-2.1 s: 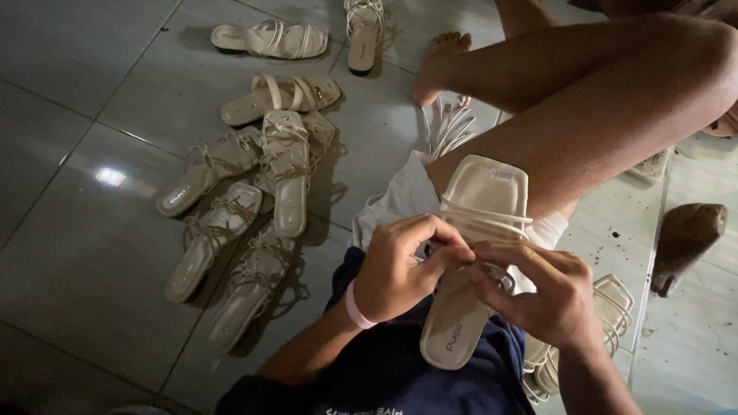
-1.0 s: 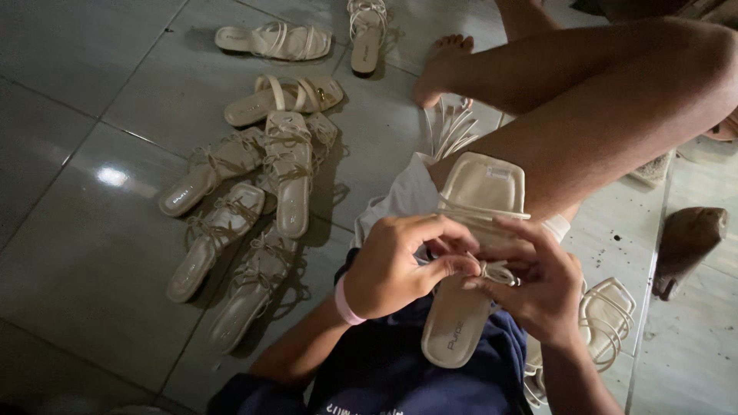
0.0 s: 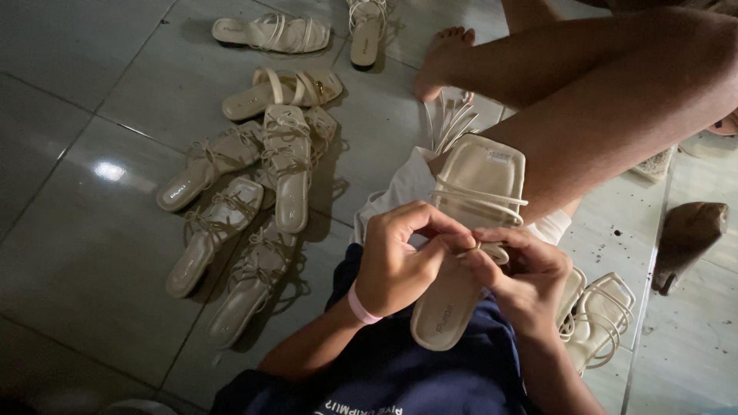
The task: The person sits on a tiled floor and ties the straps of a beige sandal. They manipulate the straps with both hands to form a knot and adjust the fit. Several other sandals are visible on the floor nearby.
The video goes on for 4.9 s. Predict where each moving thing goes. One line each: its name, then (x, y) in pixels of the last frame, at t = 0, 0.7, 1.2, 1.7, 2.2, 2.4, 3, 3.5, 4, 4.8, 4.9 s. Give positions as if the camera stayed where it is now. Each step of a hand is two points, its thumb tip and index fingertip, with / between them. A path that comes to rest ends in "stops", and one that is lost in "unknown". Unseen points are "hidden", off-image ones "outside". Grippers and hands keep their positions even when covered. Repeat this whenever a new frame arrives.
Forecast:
left hand: (459, 235)/(462, 234) (463, 235)/(460, 235) (464, 231)/(465, 230) (461, 229)/(462, 229) (458, 233)/(459, 233) (462, 234)/(463, 233) (457, 236)/(459, 233) (454, 226)/(456, 229) (449, 219)/(452, 219) (469, 249)/(470, 230) (462, 244)/(467, 229)
right hand: (477, 256)/(481, 237) (461, 263)/(480, 236) (462, 257)/(476, 239) (454, 255)/(474, 237) (457, 264)/(473, 249) (465, 266)/(473, 250) (464, 259)/(475, 234) (462, 260)/(469, 237) (459, 264)/(467, 229) (495, 237)/(483, 248) (497, 237)/(485, 246)

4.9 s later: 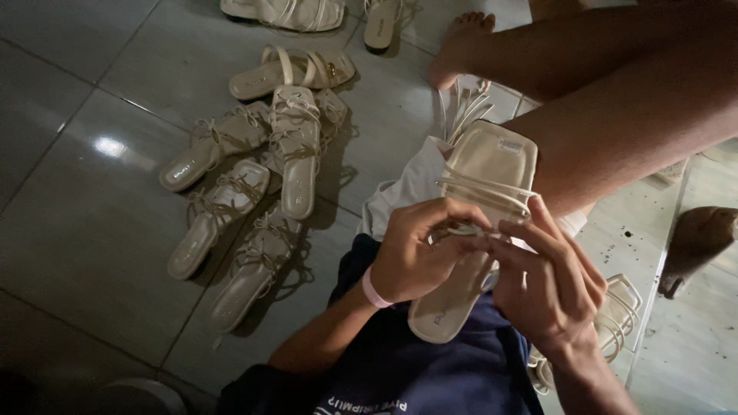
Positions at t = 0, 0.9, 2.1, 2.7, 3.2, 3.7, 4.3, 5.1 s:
beige strappy sandal: (473, 231) (464, 230) (466, 237) (465, 237) (468, 238) (463, 236) (460, 235) (456, 238)
left hand: (478, 238)/(484, 223) (476, 250)/(479, 229) (466, 278)/(482, 249) (466, 287)/(483, 253) (483, 288)/(480, 253) (485, 272)/(479, 249) (482, 270)/(474, 246) (454, 240)/(463, 239)
right hand: (515, 232)/(502, 241) (489, 245)/(486, 247) (520, 252)/(520, 243) (516, 263)/(509, 243) (503, 266)/(499, 252) (499, 255)/(494, 250) (497, 244)/(491, 239) (485, 252)/(492, 243)

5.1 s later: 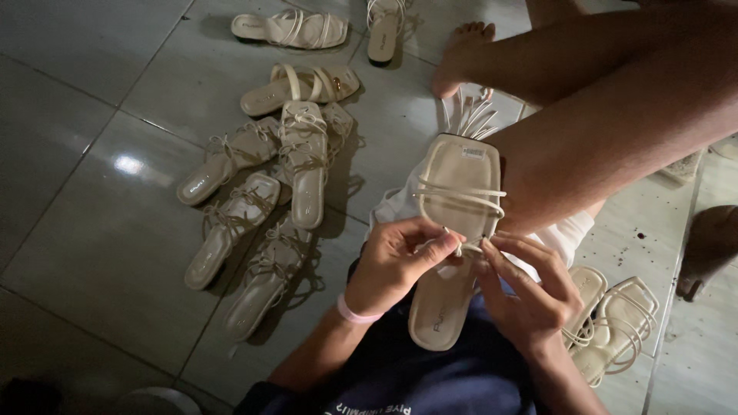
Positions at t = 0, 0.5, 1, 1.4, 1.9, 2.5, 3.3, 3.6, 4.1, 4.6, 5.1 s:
beige strappy sandal: (452, 241) (452, 246) (448, 247) (442, 240) (453, 246) (453, 258) (448, 260) (446, 263) (446, 263) (482, 276) (492, 264)
left hand: (450, 243)/(459, 242) (438, 263)/(457, 242) (439, 261)/(449, 250) (458, 306)/(463, 272) (438, 284)/(451, 266) (456, 297)/(450, 256) (460, 292)/(455, 242) (438, 256)/(448, 251) (435, 263)/(440, 234) (409, 180)/(411, 166) (412, 182)/(416, 171)
right hand: (482, 254)/(487, 244) (495, 255)/(490, 241) (488, 269)/(489, 251) (499, 254)/(500, 247) (501, 273)/(508, 273) (497, 267)/(500, 248) (481, 260)/(500, 228) (476, 260)/(484, 244) (494, 274)/(509, 257) (528, 298)/(538, 276) (531, 283)/(542, 274)

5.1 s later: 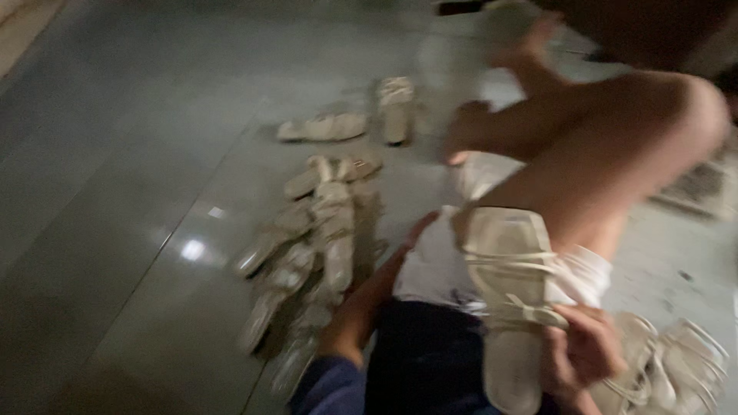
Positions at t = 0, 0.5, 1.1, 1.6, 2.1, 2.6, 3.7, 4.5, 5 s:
beige strappy sandal: (511, 305) (520, 320) (533, 298) (564, 293) (659, 280) (673, 340) (651, 326) (701, 340) (702, 364)
thin beige strap: hidden hidden (398, 203) (476, 302) (654, 311) outside outside (705, 353) (724, 351)
left hand: (438, 243)/(440, 232) (429, 250)/(435, 241) (381, 204)/(379, 198) (453, 329)/(446, 318) (629, 280)/(628, 274) outside outside (720, 316)/(715, 307) (732, 349)/(726, 337)
right hand: (553, 320)/(561, 309) (549, 344)/(554, 319) (573, 322)/(579, 295) (580, 331)/(608, 282) (665, 314)/(709, 263) (700, 364)/(713, 298) (662, 329)/(673, 296) outside (711, 359)/outside

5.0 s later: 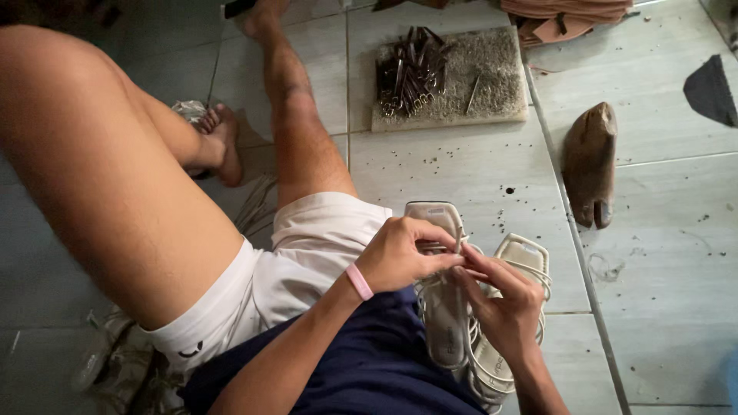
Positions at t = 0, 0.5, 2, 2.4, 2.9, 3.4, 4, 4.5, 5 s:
beige strappy sandal: (443, 284) (437, 285) (428, 283) (422, 286) (424, 281) (424, 280) (435, 279) (435, 286) (436, 286)
thin beige strap: (458, 263) (443, 281) (451, 283) (439, 272) (430, 259) (424, 251) (441, 225) (460, 233) (450, 208)
left hand: (456, 261)/(458, 248) (420, 241)/(436, 216) (429, 215)/(414, 198) (440, 236)/(439, 231) (405, 224)/(392, 222) (410, 215)/(406, 215) (443, 227)/(454, 190) (450, 257)/(462, 214) (453, 248)/(455, 207)
right hand: (458, 273)/(465, 242) (453, 304)/(458, 318) (440, 274)/(433, 256) (439, 282)/(439, 266) (428, 268)/(431, 251) (434, 268)/(423, 255) (455, 268)/(445, 254) (454, 266)/(459, 262) (454, 272)/(459, 273)

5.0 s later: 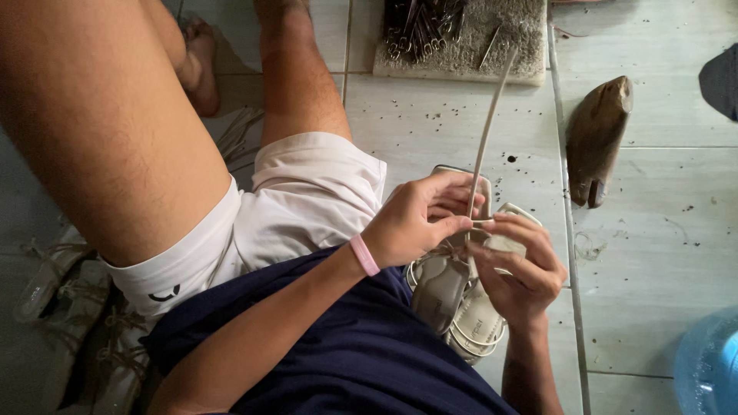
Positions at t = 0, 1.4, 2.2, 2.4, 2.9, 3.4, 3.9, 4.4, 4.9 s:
beige strappy sandal: (447, 258) (453, 253) (446, 260) (446, 258) (441, 250) (433, 250) (420, 250) (442, 250) (444, 250)
thin beige strap: (476, 179) (553, 274) (495, 234) (497, 239) (480, 251) (492, 226) (464, 217) (488, 215) (488, 213)
left hand: (471, 222)/(481, 179) (485, 283)/(487, 265) (473, 262)/(476, 246) (474, 243)/(471, 229) (464, 211)/(460, 206) (441, 238)/(434, 228) (417, 220)/(415, 216) (450, 214)/(448, 209) (452, 210)/(452, 206)
right hand: (467, 247)/(475, 248) (584, 243)/(526, 239) (501, 248)/(511, 218) (503, 245)/(513, 214) (478, 318)/(473, 305) (495, 264)/(487, 245) (480, 245)/(473, 226) (494, 258)/(483, 239) (511, 253)/(492, 243)

